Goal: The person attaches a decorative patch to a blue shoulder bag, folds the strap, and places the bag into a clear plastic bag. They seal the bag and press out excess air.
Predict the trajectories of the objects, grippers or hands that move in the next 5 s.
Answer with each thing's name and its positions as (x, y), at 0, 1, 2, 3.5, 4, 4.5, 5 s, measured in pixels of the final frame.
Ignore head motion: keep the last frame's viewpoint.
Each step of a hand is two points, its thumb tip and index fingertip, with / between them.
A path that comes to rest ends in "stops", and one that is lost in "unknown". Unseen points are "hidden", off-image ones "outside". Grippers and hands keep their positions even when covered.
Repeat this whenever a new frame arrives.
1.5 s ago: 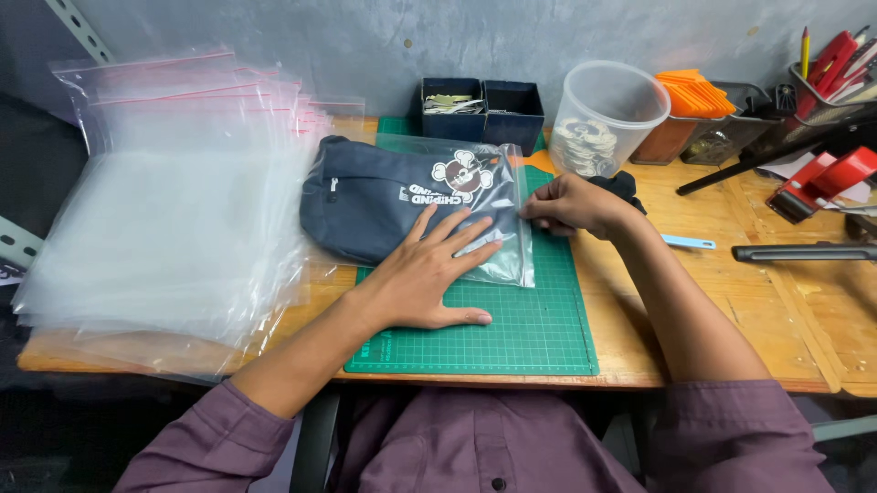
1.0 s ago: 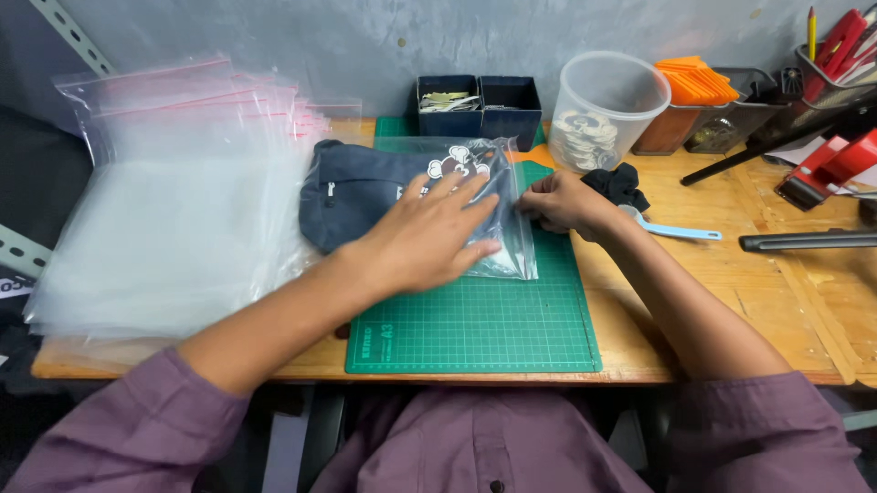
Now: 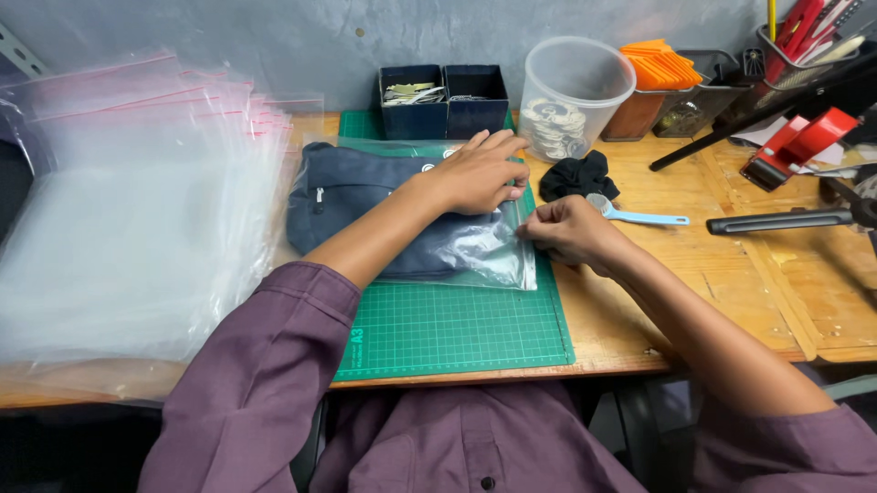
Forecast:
blue shoulder bag in clear zip plastic bag: (408, 212) (413, 226) (409, 225) (409, 230) (409, 232) (412, 230) (417, 231)
left hand: (519, 193)/(510, 191) (418, 227)/(406, 172) (422, 239)/(403, 180) (429, 269)/(419, 180) (432, 250)/(405, 185) (420, 225)/(405, 181) (441, 269)/(431, 199)
right hand: (522, 229)/(528, 240) (427, 198)/(426, 168) (421, 210)/(424, 180) (411, 239)/(415, 197) (420, 231)/(414, 198) (421, 283)/(403, 231) (543, 178)/(534, 167)

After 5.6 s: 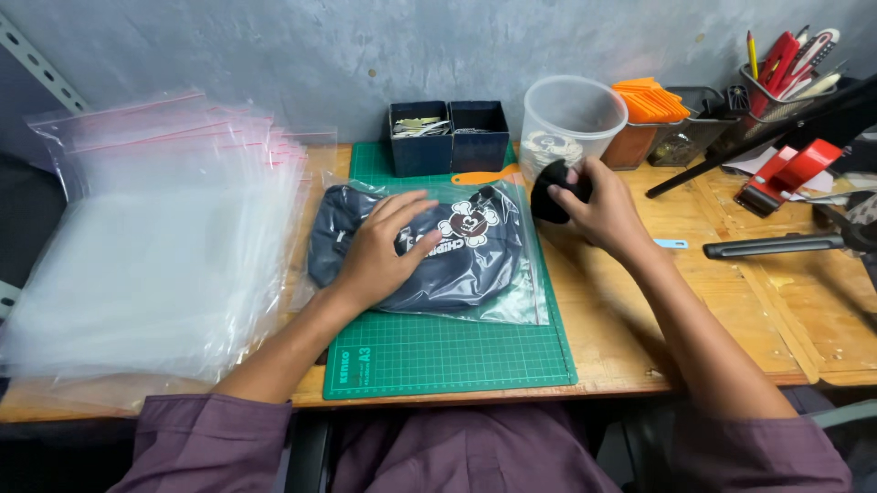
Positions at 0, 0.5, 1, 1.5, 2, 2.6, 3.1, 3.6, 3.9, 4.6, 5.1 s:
blue shoulder bag in clear zip plastic bag: (422, 252) (425, 262) (417, 242) (421, 245) (417, 242) (406, 242) (410, 240) stops
black cloth: (558, 192) (433, 218) (448, 209) (475, 273) (500, 195) (460, 198) (425, 194) (317, 199) (337, 256) (296, 277) (386, 235)
left hand: (441, 236)/(437, 204) (421, 211)/(421, 200) (414, 232)/(404, 188) (433, 254)/(428, 216) (438, 264)/(430, 218) (438, 269)/(418, 205) (463, 250)/(464, 206) (379, 237)/(323, 206) (388, 317)/(357, 282) (374, 308)/(307, 263) (452, 275)/(423, 208)
right hand: (551, 193)/(570, 183) (454, 190)/(459, 171) (410, 258)/(417, 219) (440, 342)/(444, 279) (455, 203)/(469, 166) (408, 221)/(423, 192) (453, 207)/(465, 159) (423, 234)/(434, 203) (423, 231)/(437, 201) (423, 233)/(437, 203) (437, 220)/(442, 190)

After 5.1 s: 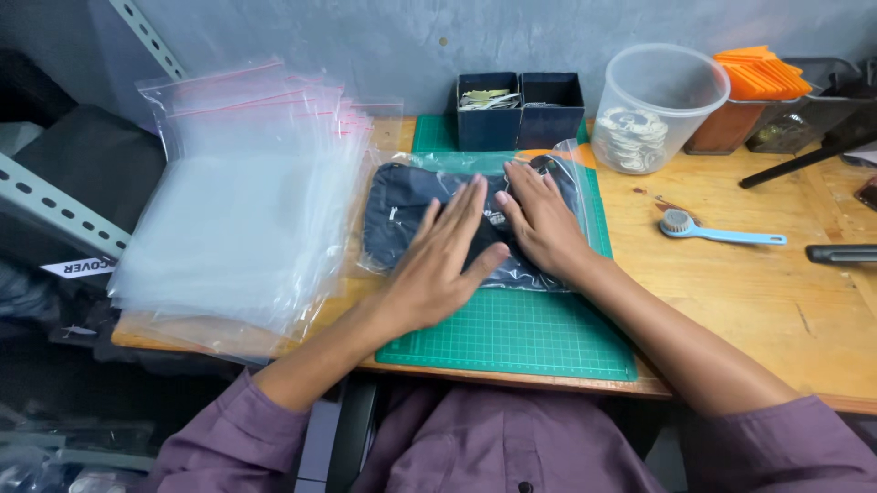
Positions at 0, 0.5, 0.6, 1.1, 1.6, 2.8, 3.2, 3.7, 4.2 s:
blue shoulder bag in clear zip plastic bag: (470, 222) (475, 219) (476, 220) (476, 220) (480, 220) (499, 251) (514, 236) stops
black cloth: (444, 209) (531, 175) (541, 174) (569, 205) (619, 208) (579, 147) (411, 221) (401, 220) (550, 242)
left hand: (509, 254)/(484, 184) (477, 238)/(467, 187) (482, 245)/(469, 189) (484, 247)/(468, 189) (567, 276)/(570, 237) (375, 226)/(379, 235) (387, 259)/(386, 268) (389, 256)/(383, 226) (392, 267)/(401, 258)
right hand: (497, 197)/(504, 167) (478, 236)/(478, 197) (515, 215)/(517, 175) (539, 257)/(543, 209) (649, 174)/(620, 183) (586, 170)/(579, 135) (406, 250)/(403, 202) (414, 240)/(395, 209) (563, 263)/(551, 233)

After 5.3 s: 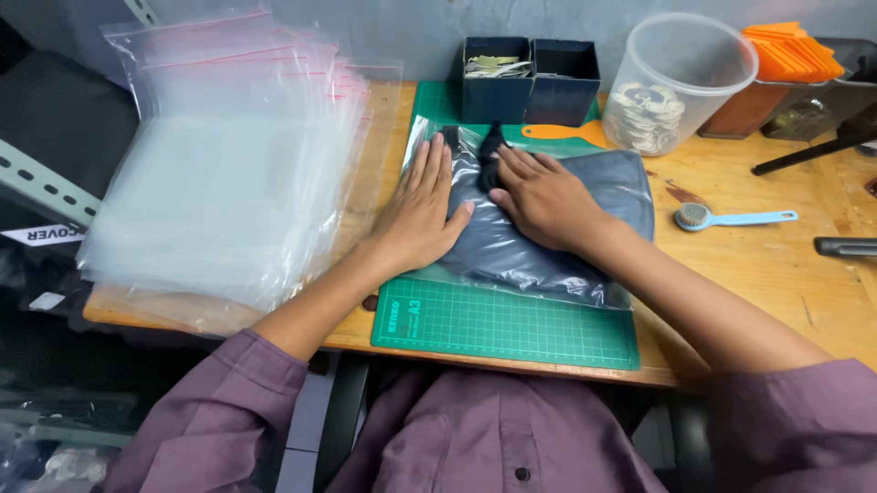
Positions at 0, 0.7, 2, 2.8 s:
black cloth: (493, 159) (600, 167) (612, 174) (652, 186)
left hand: (470, 209)/(448, 152) (524, 230)/(496, 176) (516, 232)/(517, 183) (568, 320)/(574, 240)
right hand: (492, 194)/(493, 159) (582, 194)/(586, 159) (614, 189)/(609, 167) (667, 183)/(650, 166)

